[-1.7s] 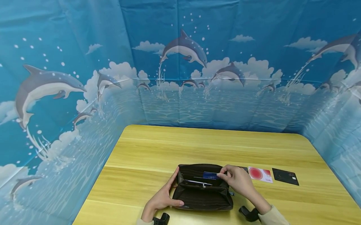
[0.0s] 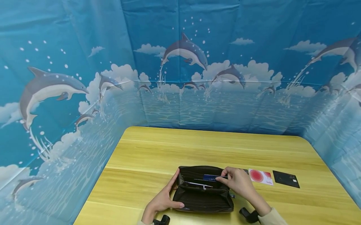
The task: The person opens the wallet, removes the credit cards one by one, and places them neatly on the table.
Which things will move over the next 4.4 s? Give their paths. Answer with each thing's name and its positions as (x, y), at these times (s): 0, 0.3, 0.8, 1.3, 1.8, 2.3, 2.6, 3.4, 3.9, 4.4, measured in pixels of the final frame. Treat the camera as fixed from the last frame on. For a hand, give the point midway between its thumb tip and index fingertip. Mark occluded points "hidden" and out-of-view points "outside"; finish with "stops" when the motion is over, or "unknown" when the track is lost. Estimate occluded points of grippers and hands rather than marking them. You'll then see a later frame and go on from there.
blue VIP card: (213, 179) (214, 178) (214, 179) (214, 178) (216, 173) (218, 170) (218, 170) (226, 168) (232, 168) (242, 168)
right hand: (225, 178) (224, 178) (225, 180) (225, 178) (227, 174) (229, 170) (230, 170) (237, 168) (240, 167) (252, 166)

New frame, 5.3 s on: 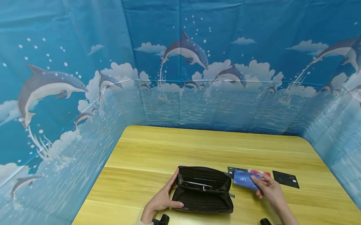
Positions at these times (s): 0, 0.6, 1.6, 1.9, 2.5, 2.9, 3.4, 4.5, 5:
blue VIP card: (246, 179) (245, 188) (243, 190) (242, 190) (244, 191) (243, 191) (243, 190) (247, 191) (247, 191)
right hand: (258, 178) (256, 187) stops

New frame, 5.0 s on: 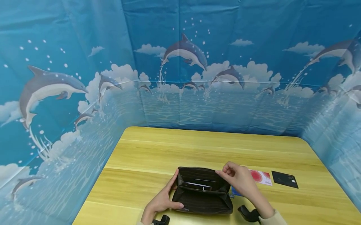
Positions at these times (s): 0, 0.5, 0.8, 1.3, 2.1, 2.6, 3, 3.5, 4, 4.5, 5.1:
right hand: (225, 173) (212, 177) (213, 177) (214, 178) (215, 181) stops

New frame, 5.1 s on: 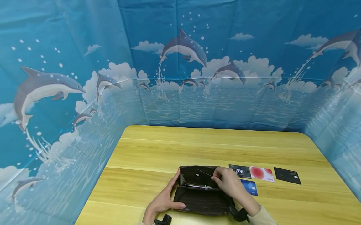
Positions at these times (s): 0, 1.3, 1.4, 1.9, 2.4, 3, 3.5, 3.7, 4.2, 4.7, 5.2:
plain black card with gold VIP lettering: (206, 179) (208, 175) (208, 175) (208, 177) (208, 177) (209, 176) (210, 175) (210, 175) (212, 172) stops
right hand: (218, 179) (219, 172) (219, 172) (218, 173) (219, 173) (219, 175) (219, 175) (219, 173) stops

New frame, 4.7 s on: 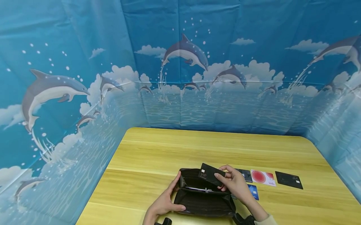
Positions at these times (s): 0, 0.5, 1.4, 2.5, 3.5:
plain black card with gold VIP lettering: (212, 175) (212, 174) (223, 174) (275, 190) hidden
right hand: (221, 173) (221, 174) (232, 172) (287, 185) unknown

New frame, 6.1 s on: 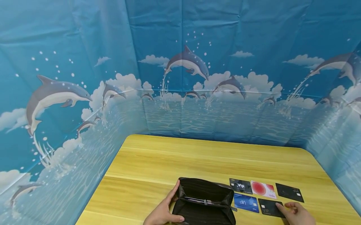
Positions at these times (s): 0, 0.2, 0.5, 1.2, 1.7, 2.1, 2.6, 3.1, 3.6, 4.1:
dark patterned card with white Vip lettering: hidden hidden hidden (198, 200) (198, 200) (198, 199) (198, 197) (199, 196) (201, 192) (202, 192)
right hand: (286, 205) (283, 196) (260, 184) (211, 195) (211, 202) (211, 202) (212, 198) (212, 195) (214, 187) (217, 187)

